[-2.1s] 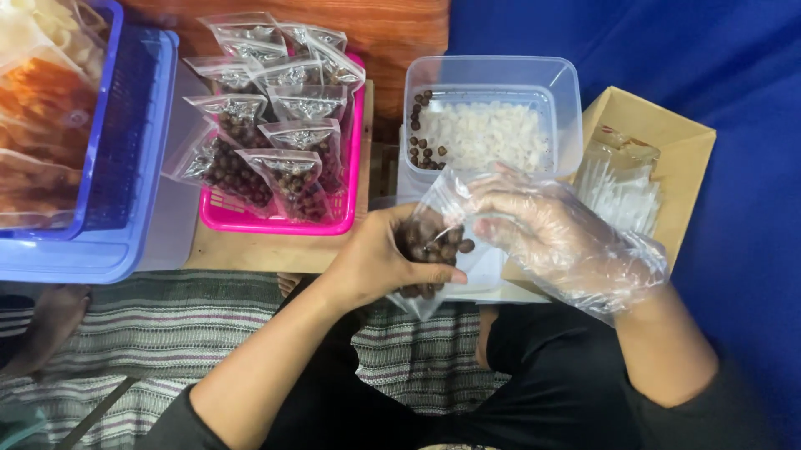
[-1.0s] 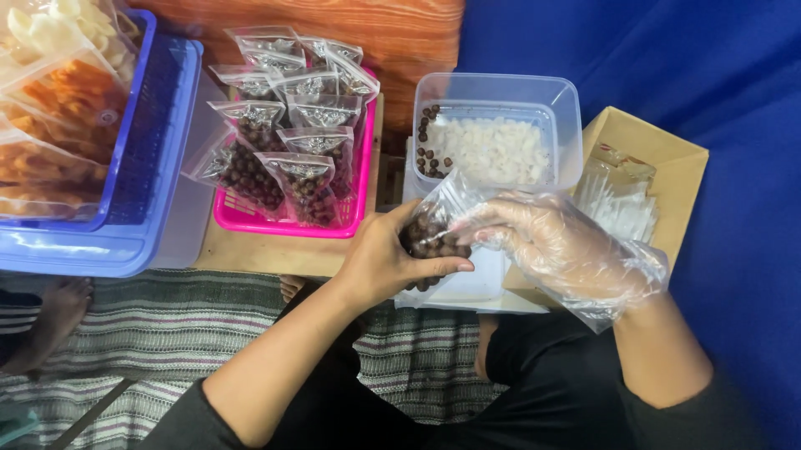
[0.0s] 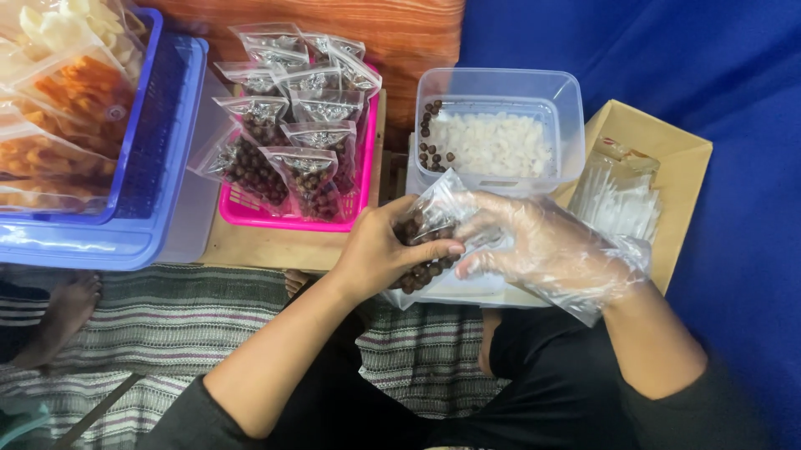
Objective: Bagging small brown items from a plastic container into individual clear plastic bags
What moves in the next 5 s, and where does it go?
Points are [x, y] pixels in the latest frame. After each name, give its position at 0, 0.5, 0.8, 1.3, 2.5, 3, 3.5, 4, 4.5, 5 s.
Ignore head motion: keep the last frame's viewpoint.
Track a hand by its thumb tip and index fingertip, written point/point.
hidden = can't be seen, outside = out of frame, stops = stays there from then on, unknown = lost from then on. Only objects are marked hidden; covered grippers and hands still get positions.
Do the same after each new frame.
clear zip bag of brown balls: [427, 240] [440, 225] [452, 197] [448, 201] [473, 180] [473, 181] [474, 178] [472, 184] [450, 183] [459, 189]
left hand: [457, 250]/[440, 222] [445, 209]/[429, 181] [375, 161]/[397, 163] [376, 164]/[409, 158] [390, 196]/[398, 187] [402, 195]/[406, 208] [418, 211]/[405, 210] [411, 214]/[409, 219] [408, 208]/[393, 203] [401, 205]/[398, 209]
right hand: [457, 266]/[446, 215] [486, 226]/[467, 221] [505, 195]/[495, 179] [491, 204]/[483, 175] [534, 181]/[522, 159] [523, 177]/[512, 153] [523, 168]/[516, 154] [517, 176]/[503, 164] [490, 189]/[483, 167] [499, 184]/[486, 171]

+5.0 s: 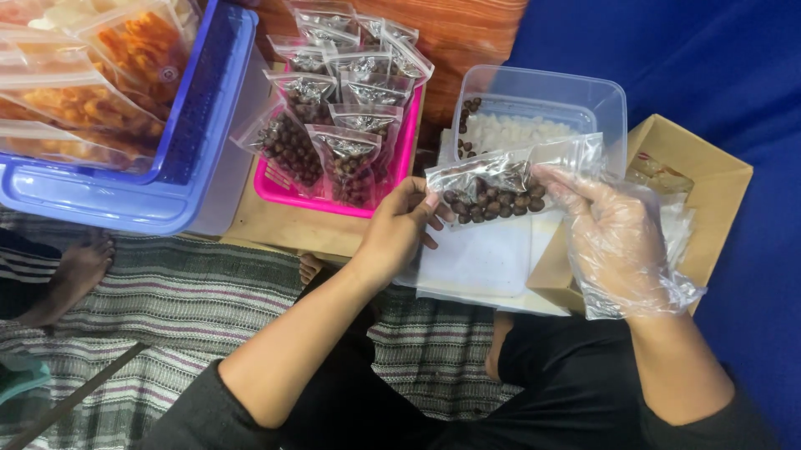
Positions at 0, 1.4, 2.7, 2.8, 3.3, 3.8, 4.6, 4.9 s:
clear zip bag of brown balls: [503, 185] [526, 169] [507, 173] [507, 174] [515, 175] [487, 213] [461, 177] [462, 176]
left hand: [437, 197]/[434, 201] [443, 199]/[444, 193] [436, 187]/[438, 190] [437, 189]/[436, 193] [435, 192]/[437, 187] [507, 258]/[491, 163] [486, 195]/[451, 152] [491, 191]/[451, 148]
right hand: [551, 183]/[539, 168] [591, 168]/[583, 154] [566, 174]/[564, 157] [563, 176]/[562, 157] [565, 176]/[562, 159] [498, 213]/[492, 199] [481, 155]/[481, 145] [456, 157]/[456, 150]

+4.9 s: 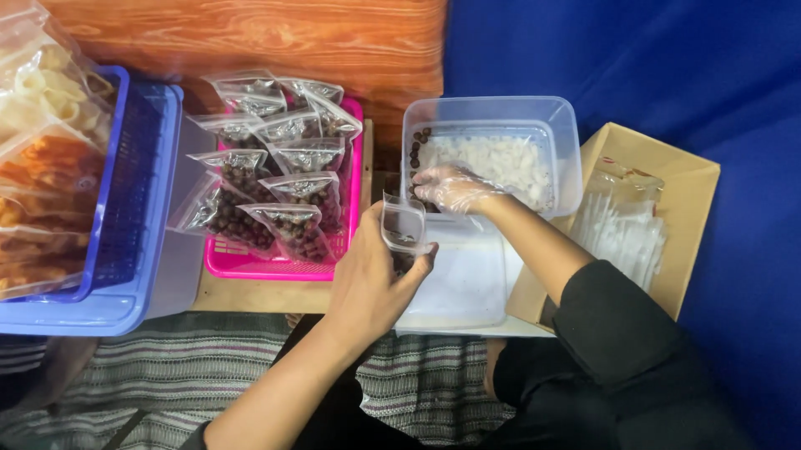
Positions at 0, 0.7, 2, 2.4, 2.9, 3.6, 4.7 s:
clear zip bag of brown balls: [403, 238] [404, 236] [431, 242] [446, 251] [445, 258] [443, 252] [427, 282]
handful of small brown balls: [427, 191] [443, 177] [449, 243] [453, 260] hidden hidden hidden
left hand: [433, 252]/[389, 208] [430, 251]/[390, 210] [448, 265]/[413, 212] [467, 268]/[432, 213] [469, 274]/[434, 213] [471, 272]/[425, 212] [462, 314]/[449, 278]
right hand: [413, 194]/[416, 183] [434, 182]/[430, 167] [454, 240]/[432, 225] [464, 255]/[442, 237] [445, 258]/[434, 243] [476, 272]/[445, 234] [458, 298]/[453, 257]

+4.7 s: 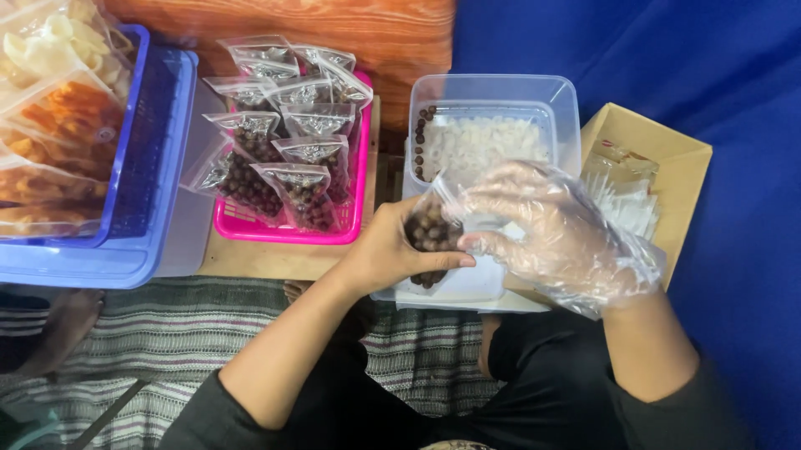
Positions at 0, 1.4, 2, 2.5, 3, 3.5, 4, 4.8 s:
clear zip bag of brown balls: [434, 235] [398, 281] [392, 241] [399, 224] stops
handful of small brown balls: hidden [420, 133] [420, 133] [421, 141] [429, 162] [437, 168] [457, 148] [472, 153]
left hand: [466, 266]/[454, 234] [423, 320]/[443, 280] [423, 255]/[412, 221] [427, 257]/[416, 222] [431, 256]/[417, 224] [429, 253]/[414, 219] [431, 249]/[415, 215] [434, 247]/[417, 211]
right hand: [464, 248]/[460, 209] [420, 290]/[411, 285] [450, 144]/[444, 126] [418, 143]/[419, 118] [423, 179]/[413, 171] [439, 188]/[428, 178] [449, 167]/[441, 153] [457, 160]/[450, 145]

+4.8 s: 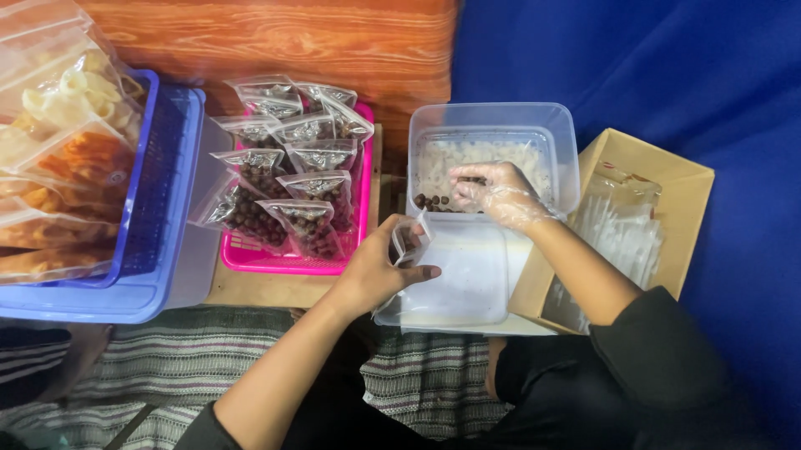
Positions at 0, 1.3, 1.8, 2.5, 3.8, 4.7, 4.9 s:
clear zip bag of brown balls: [405, 247] [409, 273] [412, 281] [411, 281] [434, 248] [436, 275] [425, 296]
handful of small brown balls: [471, 183] [408, 270] hidden hidden hidden hidden hidden
left hand: [436, 275]/[419, 238] [443, 298]/[440, 264] [450, 307]/[447, 271] [457, 286]/[450, 260] [455, 203]/[440, 193] [442, 245]/[441, 233] [415, 237]/[425, 234]
right hand: [457, 185]/[451, 171] [437, 258]/[407, 244] [428, 268]/[393, 253] [411, 250]/[388, 241] [540, 137]/[487, 155] [470, 223]/[475, 221] [434, 263]/[437, 233]

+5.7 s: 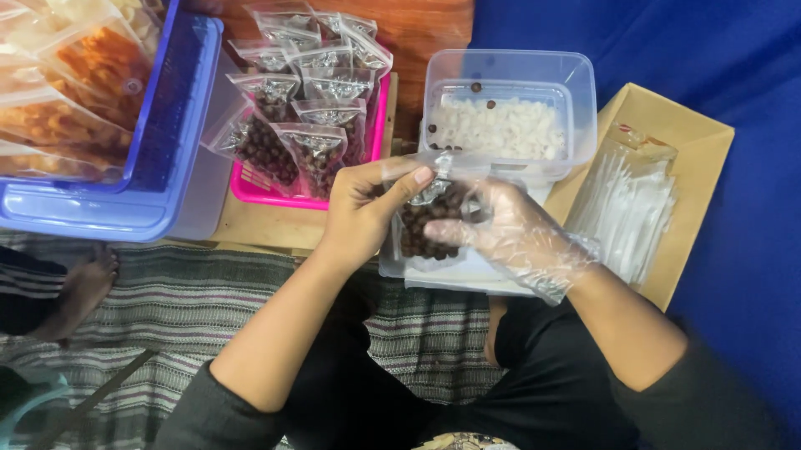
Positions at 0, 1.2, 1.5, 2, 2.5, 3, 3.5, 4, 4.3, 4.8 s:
clear zip bag of brown balls: [433, 212] [438, 205] [434, 209] [432, 228] [424, 227] [426, 241] [424, 243] [417, 241] stops
left hand: [429, 174]/[433, 170] [436, 184]/[435, 190] [434, 175]/[436, 169] [429, 169]/[435, 169] [424, 163]/[431, 162] [436, 175]/[440, 176] [416, 171]/[430, 185] [424, 186]/[430, 199] [424, 180]/[430, 206] [424, 181]/[430, 205]
right hand: [402, 222]/[420, 183] [441, 179]/[448, 161] [455, 154]/[438, 159] [451, 165]/[448, 162] [449, 164]/[448, 155] [458, 175]/[465, 195] [457, 180]/[459, 196] [441, 188]/[443, 183] [443, 192]/[443, 186] [454, 200]/[461, 202]

